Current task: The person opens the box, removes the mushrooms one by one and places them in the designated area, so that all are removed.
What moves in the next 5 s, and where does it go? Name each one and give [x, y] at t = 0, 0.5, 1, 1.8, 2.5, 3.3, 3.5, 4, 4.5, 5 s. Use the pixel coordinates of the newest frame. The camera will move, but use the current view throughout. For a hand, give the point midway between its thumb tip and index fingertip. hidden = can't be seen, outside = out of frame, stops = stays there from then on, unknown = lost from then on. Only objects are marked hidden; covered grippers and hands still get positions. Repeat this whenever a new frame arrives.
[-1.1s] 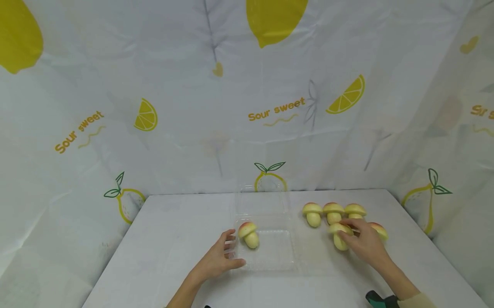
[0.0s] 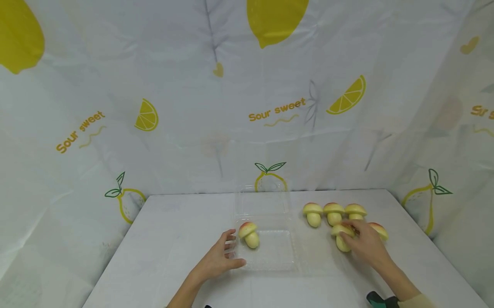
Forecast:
right hand: [348, 230] [346, 224] [331, 222] [299, 217] [277, 217] [261, 220] [257, 223] [252, 229] [249, 234] [250, 234]

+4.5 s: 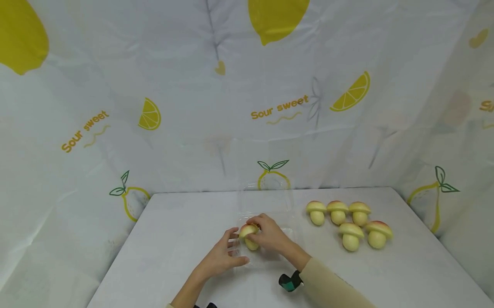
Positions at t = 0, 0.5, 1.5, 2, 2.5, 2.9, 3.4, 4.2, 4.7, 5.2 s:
yellow toy mushroom with reddish cap: [250, 236] [250, 237] [260, 239] [270, 233] [285, 227] [299, 223] [312, 223] [316, 235] stops
right hand: [252, 232] [253, 232] [262, 235] [273, 230] [290, 223] [305, 219] [320, 218] [322, 230] stops

